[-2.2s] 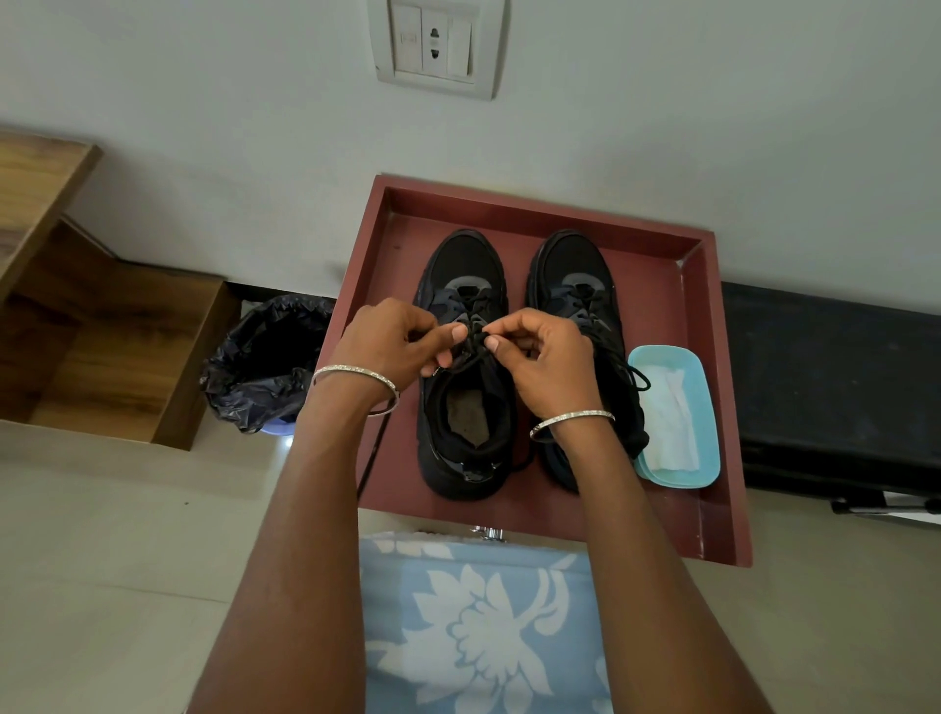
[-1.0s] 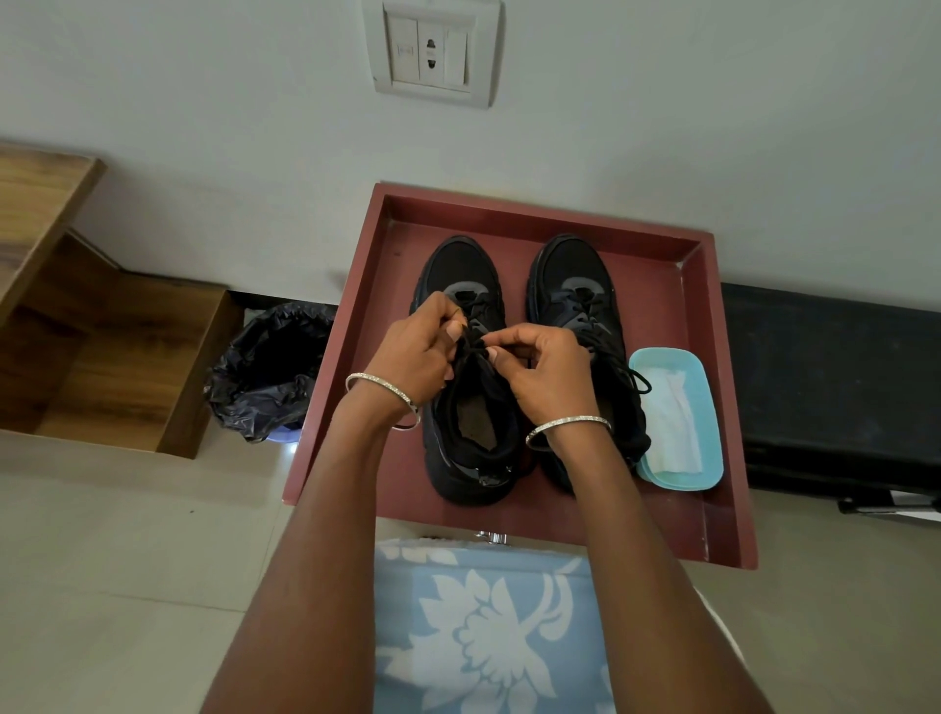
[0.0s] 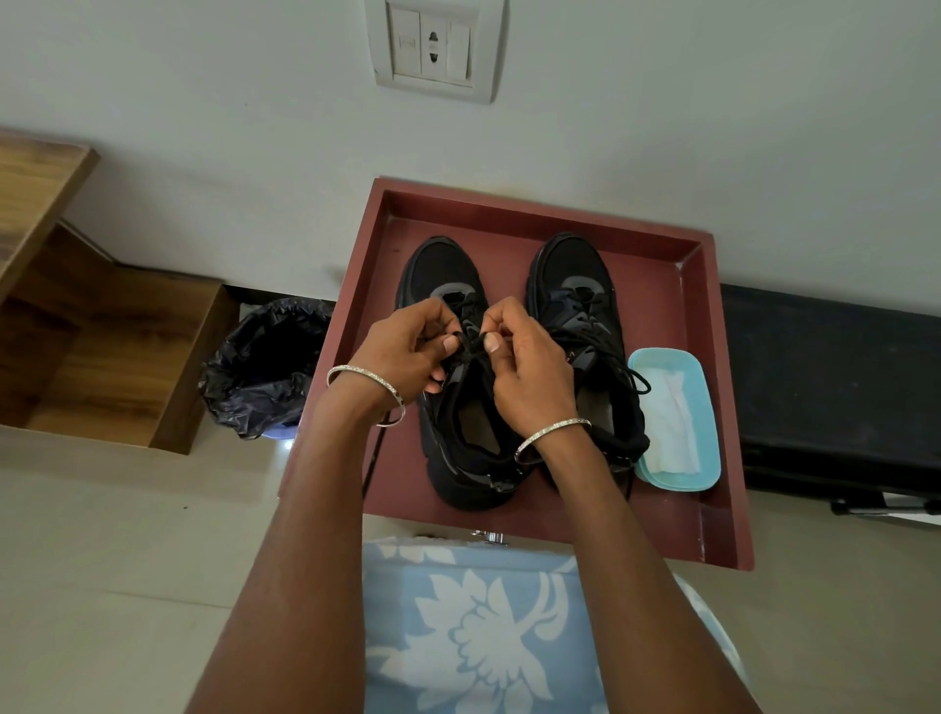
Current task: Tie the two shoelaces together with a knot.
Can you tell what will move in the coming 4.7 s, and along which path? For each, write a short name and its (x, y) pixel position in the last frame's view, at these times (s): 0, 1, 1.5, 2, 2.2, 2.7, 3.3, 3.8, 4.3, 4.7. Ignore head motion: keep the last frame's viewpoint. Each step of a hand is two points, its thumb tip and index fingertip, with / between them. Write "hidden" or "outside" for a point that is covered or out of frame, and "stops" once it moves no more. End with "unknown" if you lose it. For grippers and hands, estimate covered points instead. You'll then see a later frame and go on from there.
black sneaker: (460, 374) (454, 373) (455, 366) (456, 364) (453, 362) (453, 374) (456, 377) (456, 377) (451, 391) (448, 373)
black shoelace: (469, 336) (470, 328) (541, 190) (557, 256) (518, 217) (651, 95) outside outside (447, 201) (371, 276)
left hand: (449, 338)/(453, 340) (469, 396)/(401, 306) (480, 369)/(434, 297) (492, 365)/(461, 300) (487, 366)/(460, 299) (485, 371)/(457, 304) (483, 371)/(459, 312) (486, 379)/(453, 310) (379, 103)/(415, 53) (213, 48)/(274, 74)
right hand: (497, 340)/(487, 336) (491, 312)/(487, 338) (616, 197)/(578, 208) (621, 111)/(589, 122) (577, 46)/(544, 53) outside unknown

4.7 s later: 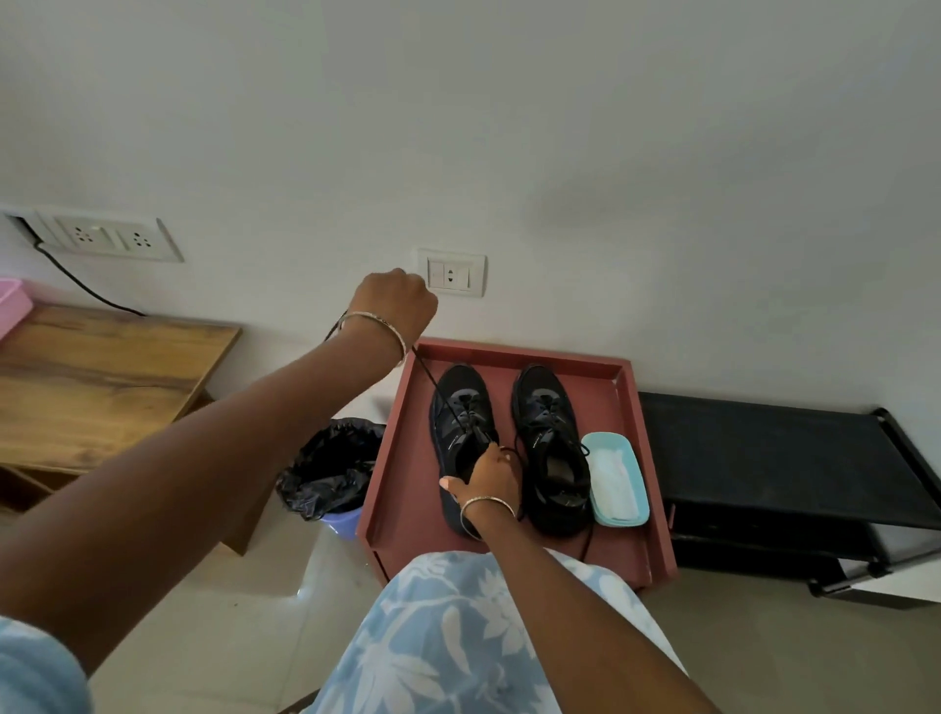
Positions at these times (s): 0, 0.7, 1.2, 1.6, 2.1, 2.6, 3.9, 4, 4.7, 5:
black shoelace: (432, 380) (445, 310) (456, 303) (453, 324) (472, 339) (480, 325) (520, 338) (521, 335) (509, 333) (504, 330)
left hand: (387, 307)/(400, 310) (423, 217)/(427, 217) (450, 174)/(455, 211) (450, 163)/(467, 200) (476, 199)/(492, 191) (485, 175)/(471, 166) (545, 218)/(547, 224) (553, 205)/(543, 218) (484, 222)/(500, 231) (501, 214)/(514, 231)
right hand: (446, 476)/(495, 447) (454, 471)/(496, 441) (451, 469)/(498, 445) (520, 325)/(521, 334) (543, 211)/(547, 243) (533, 175)/(531, 204) (556, 190)/(541, 202) (564, 181)/(547, 202) (542, 210)/(548, 247) (521, 223)/(523, 252)

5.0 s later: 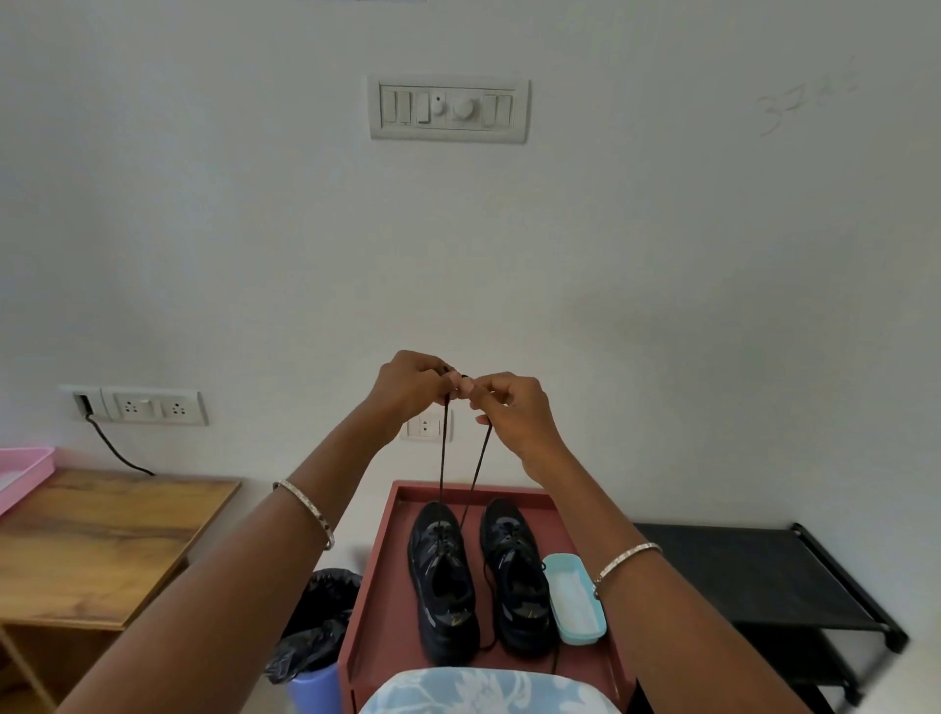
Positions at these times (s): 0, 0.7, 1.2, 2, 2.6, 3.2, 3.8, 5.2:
black shoelace: (456, 439) (463, 395) (455, 449) (441, 551) stops
left hand: (451, 375)/(459, 384) (391, 373)/(393, 379) (454, 440)/(438, 433) (369, 528)/(352, 517) (433, 557)/(437, 554) (411, 551)/(418, 555) (427, 548)/(421, 559) (417, 533)/(424, 532)
right hand: (460, 379)/(463, 394) (519, 387)/(517, 406) (488, 396)/(494, 401) (526, 533)/(530, 560) (454, 563)/(457, 559) (466, 560)/(470, 563) (461, 557)/(467, 563) (472, 531)/(463, 536)

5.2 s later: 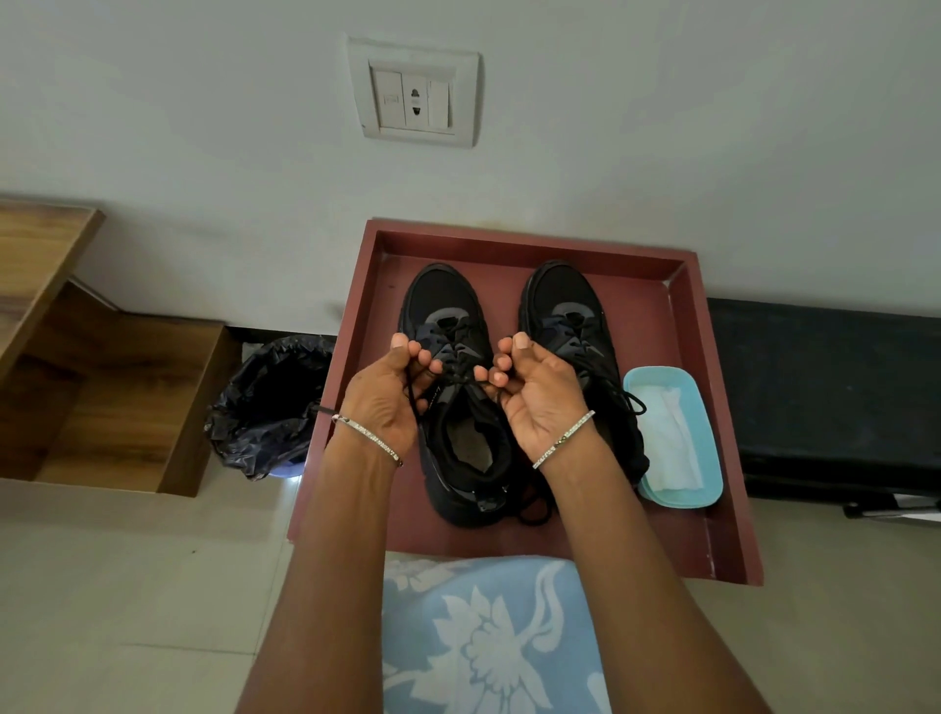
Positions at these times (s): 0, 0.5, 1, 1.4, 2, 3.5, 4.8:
black shoelace: (459, 374) (468, 340) (465, 338) (460, 339) (460, 344) (460, 364) (453, 379)
left hand: (408, 339)/(421, 345) (455, 331)/(460, 327) (449, 338)/(439, 335) (460, 344)/(454, 330) (463, 356)/(451, 352) (450, 359)/(457, 366) (401, 376)/(376, 376)
right hand: (512, 336)/(497, 349) (492, 338)/(474, 326) (490, 337)/(499, 331) (471, 337)/(470, 335) (470, 325)/(463, 335) (456, 376)/(466, 361) (494, 379)/(499, 379)

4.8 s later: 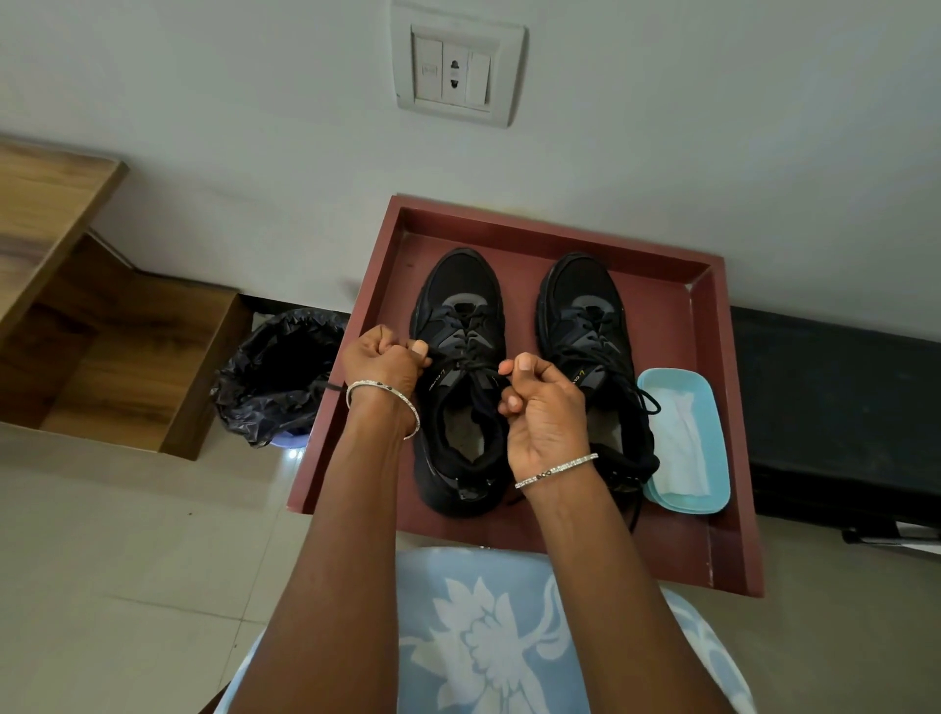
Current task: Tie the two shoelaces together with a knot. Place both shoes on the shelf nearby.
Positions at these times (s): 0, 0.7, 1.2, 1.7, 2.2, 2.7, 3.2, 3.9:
black sneaker: (460, 383) (460, 383) (463, 384) (463, 373) (469, 337) (609, 229) (929, 278) (810, 368)
black sneaker: (594, 380) (594, 380) (594, 391) (571, 400) (582, 344) (876, 195) outside outside
black shoelace: (463, 365) (474, 345) stops
left hand: (414, 356)/(390, 352) (433, 365)/(432, 361) (450, 413)/(432, 404) (504, 481)/(469, 458) (520, 461)/(485, 447) (755, 408)/(672, 377) outside (920, 486)/(880, 471)
right hand: (509, 366)/(514, 366) (601, 461)/(607, 437) (562, 474)/(581, 449) (536, 506)/(570, 478) (540, 475)/(581, 469) (794, 433)/(912, 436) outside outside

